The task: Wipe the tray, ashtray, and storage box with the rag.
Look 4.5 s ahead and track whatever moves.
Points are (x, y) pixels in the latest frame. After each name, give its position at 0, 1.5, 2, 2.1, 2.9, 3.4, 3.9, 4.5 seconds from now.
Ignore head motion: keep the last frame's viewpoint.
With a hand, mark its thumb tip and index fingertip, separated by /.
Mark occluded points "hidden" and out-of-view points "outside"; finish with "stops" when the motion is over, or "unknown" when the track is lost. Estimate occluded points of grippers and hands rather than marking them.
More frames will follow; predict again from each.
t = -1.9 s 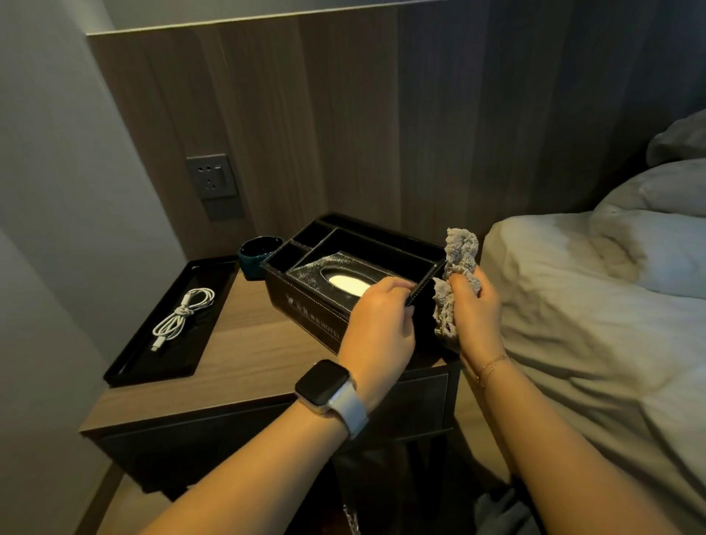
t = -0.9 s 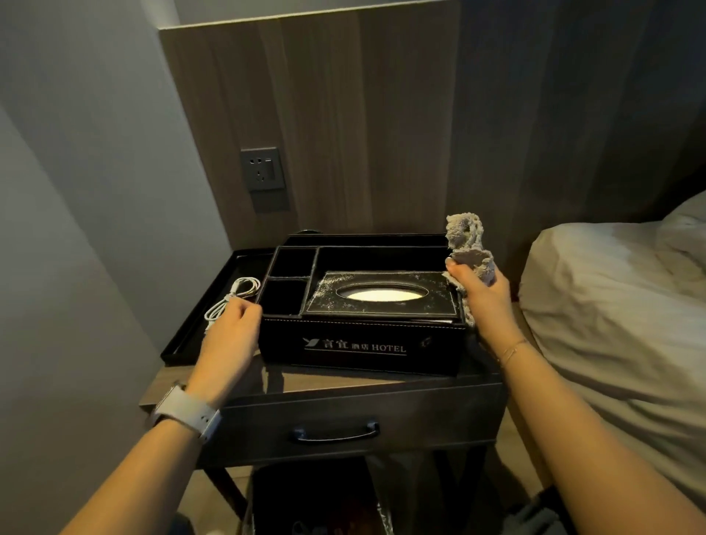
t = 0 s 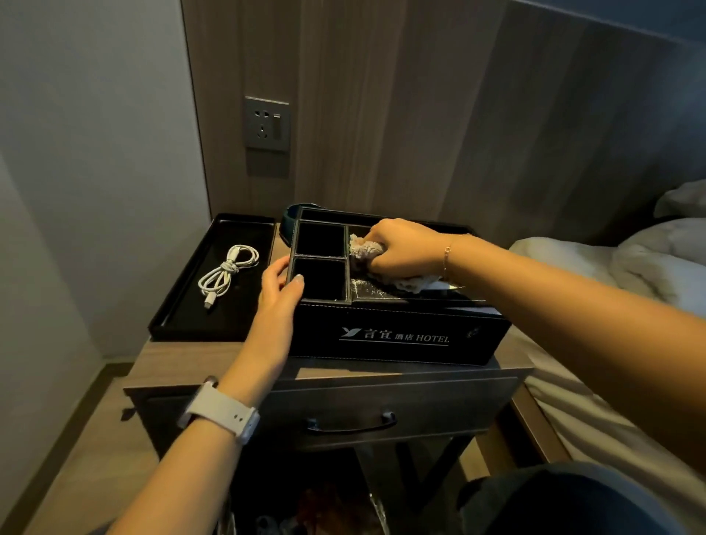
black leather storage box: (388, 293) (410, 296) (404, 293) (402, 293) (397, 296) (390, 300) (389, 299) (394, 296)
gray rag: (386, 268) (498, 279) (487, 291) (486, 291) (377, 267) (393, 283) (407, 294) (417, 284)
left hand: (305, 269)/(294, 249) (395, 300)/(388, 276) (381, 299)/(362, 228) (381, 298)/(356, 225) (351, 316)/(331, 244) (343, 321)/(322, 243) stops
right hand: (374, 262)/(386, 262) (488, 286)/(483, 270) (485, 304)/(472, 279) (485, 305)/(472, 281) (368, 261)/(379, 270) (397, 274)/(370, 268) (409, 298)/(381, 281) (410, 302)/(422, 308)

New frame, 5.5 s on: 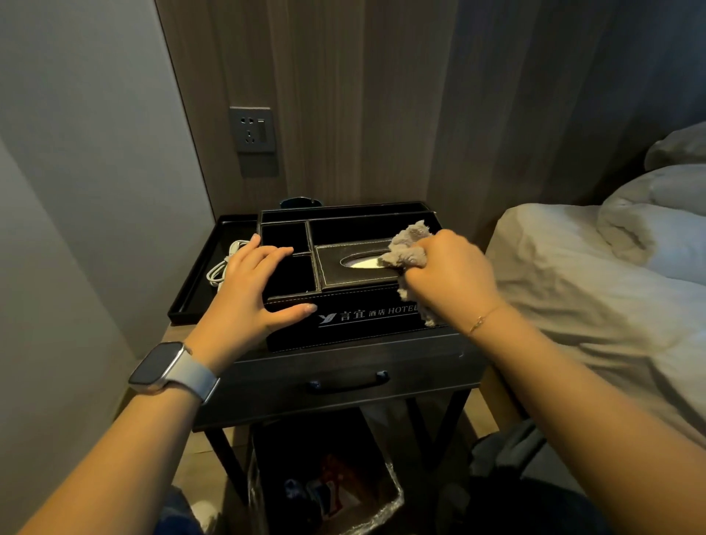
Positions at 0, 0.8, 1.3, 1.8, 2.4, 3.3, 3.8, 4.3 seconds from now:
black leather storage box: (353, 274) (352, 268) (358, 270) (350, 272) (348, 272) (343, 268) (340, 270) (339, 272)
gray rag: (409, 256) (418, 236) (456, 241) (417, 266) (381, 267) (370, 236) (355, 253) (338, 253)
left hand: (313, 304)/(293, 243) (320, 304)/(293, 242) (315, 305)/(292, 243) (298, 306)/(282, 245) stops
right hand: (407, 270)/(415, 278) (429, 242)/(433, 243) (455, 236)/(451, 245) (419, 263)/(429, 273) (382, 271)/(397, 283) (361, 217)/(374, 219) (331, 231)/(344, 233) (327, 242)/(334, 242)

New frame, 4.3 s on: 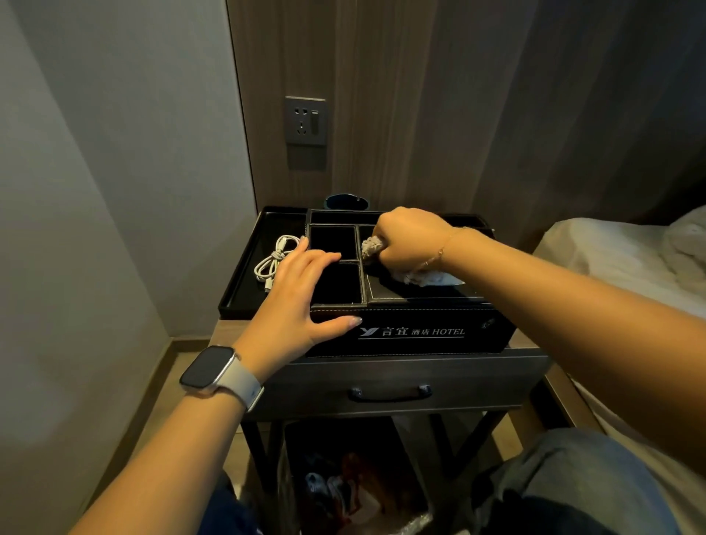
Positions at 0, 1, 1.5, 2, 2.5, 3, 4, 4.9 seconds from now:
gray rag: (399, 265) (391, 266) (394, 267) (404, 286) (380, 282) (353, 227) (327, 299) (374, 358)
left hand: (361, 315)/(342, 250) (361, 315)/(341, 250) (360, 314)/(342, 250) (360, 314)/(333, 242) (313, 322)/(307, 279) (305, 332)/(302, 296) (306, 332)/(303, 301) (308, 332)/(306, 302)
right hand: (387, 251)/(397, 253) (380, 262)/(387, 268) (367, 250)/(383, 253) (412, 291)/(393, 293) (389, 334)/(375, 300) (343, 211)/(342, 220) (327, 318)/(305, 304) (382, 378)/(366, 360)

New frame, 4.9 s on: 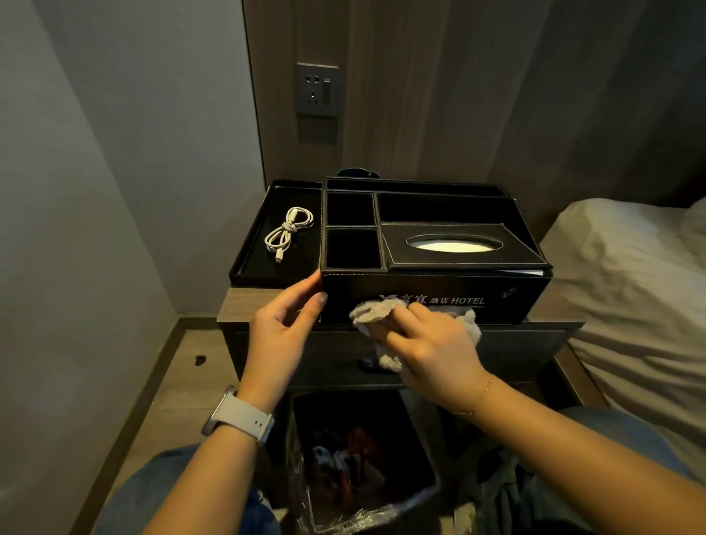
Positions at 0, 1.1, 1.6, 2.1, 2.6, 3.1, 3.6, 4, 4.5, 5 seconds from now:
black leather storage box: (430, 250) (429, 247) (425, 251) (424, 250) (415, 249) (420, 248) (417, 245) (419, 244) (423, 245) (425, 246)
gray rag: (388, 325) (431, 278) (435, 272) (487, 300) (415, 344) (407, 354) (446, 328) (422, 284) (386, 322) (396, 337)
left hand: (322, 297)/(320, 268) (332, 243)/(317, 218) (332, 241)/(323, 221) (330, 241)/(318, 223) (328, 241)/(316, 222) (328, 242)/(316, 220) (327, 243)/(315, 222) (329, 240)/(312, 220) (337, 245)/(321, 221) (338, 244)/(320, 219)
right hand: (396, 346)/(380, 327) (420, 303)/(422, 251) (426, 286)/(432, 241) (481, 308)/(497, 265) (409, 362)/(410, 320) (409, 366)/(405, 328) (452, 341)/(448, 300) (413, 297)/(430, 258) (368, 341)/(360, 329) (409, 371)/(386, 346)

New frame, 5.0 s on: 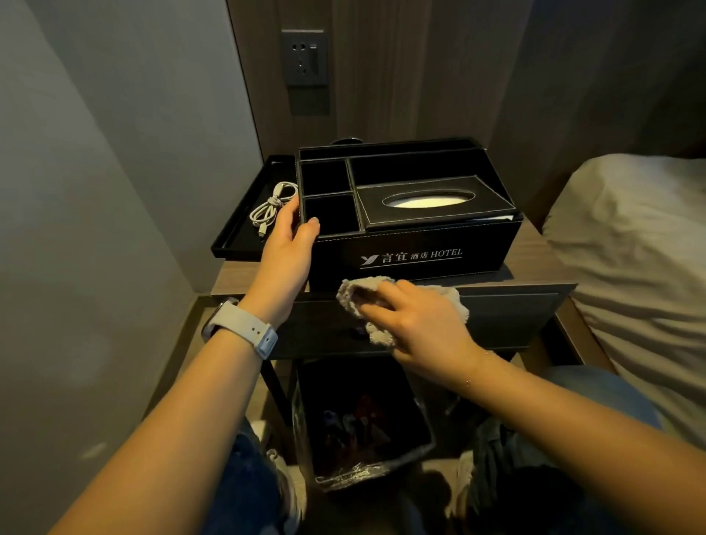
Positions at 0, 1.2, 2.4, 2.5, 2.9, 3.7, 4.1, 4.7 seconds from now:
black leather storage box: (405, 213) (445, 212) (438, 215) (439, 215) (438, 213) (441, 210) (433, 217) (405, 211)
gray rag: (377, 303) (566, 229) (410, 333) (466, 298) (437, 273) (416, 285) (551, 241) (517, 246)
left hand: (316, 216)/(301, 192) (402, 206)/(374, 193) (388, 208)/(372, 187) (386, 208)/(381, 188) (389, 200)/(373, 188) (394, 200)/(376, 188) (379, 202)/(378, 187) (356, 195)/(352, 180)
right hand: (389, 336)/(368, 313) (569, 202)/(565, 187) (409, 342)/(403, 307) (461, 299)/(463, 268) (427, 294)/(427, 252) (413, 307)/(404, 268) (552, 236)/(558, 199) (515, 246)/(502, 202)

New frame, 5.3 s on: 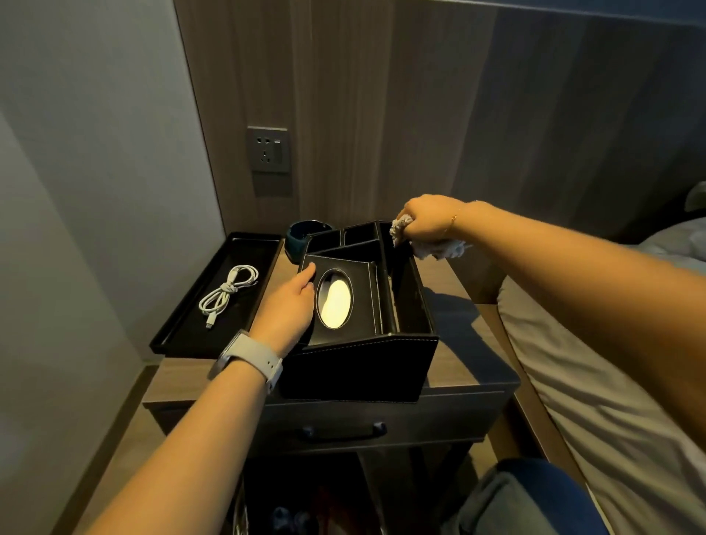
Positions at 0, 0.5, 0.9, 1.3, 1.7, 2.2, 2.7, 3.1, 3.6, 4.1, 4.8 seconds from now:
black leather storage box: (355, 309) (356, 309) (357, 309) (355, 309) (355, 310) (356, 310) (359, 312) (354, 312) (342, 306) (359, 315) (363, 322)
gray rag: (425, 240) (443, 275) (420, 249) (460, 313) (414, 237) (437, 256) (401, 273) (456, 260) (418, 275) (454, 354) (446, 311)
left hand: (309, 282)/(314, 260) (308, 279)/(313, 259) (305, 280)/(311, 260) (308, 279)/(313, 260) (307, 277)/(312, 258) (302, 281)/(312, 260) (302, 282)/(312, 261) (305, 281)/(303, 261) (304, 267)/(306, 251) (299, 269)/(316, 252) (316, 317)/(346, 298)
right hand: (410, 236)/(410, 247) (413, 277)/(415, 294) (389, 245)/(405, 249) (425, 305)/(426, 323) (412, 225)/(408, 236) (429, 242)/(407, 240) (389, 269)/(394, 277) (446, 249)/(429, 238) (418, 272)/(413, 268) (458, 335)/(451, 320) (460, 294)/(468, 282)

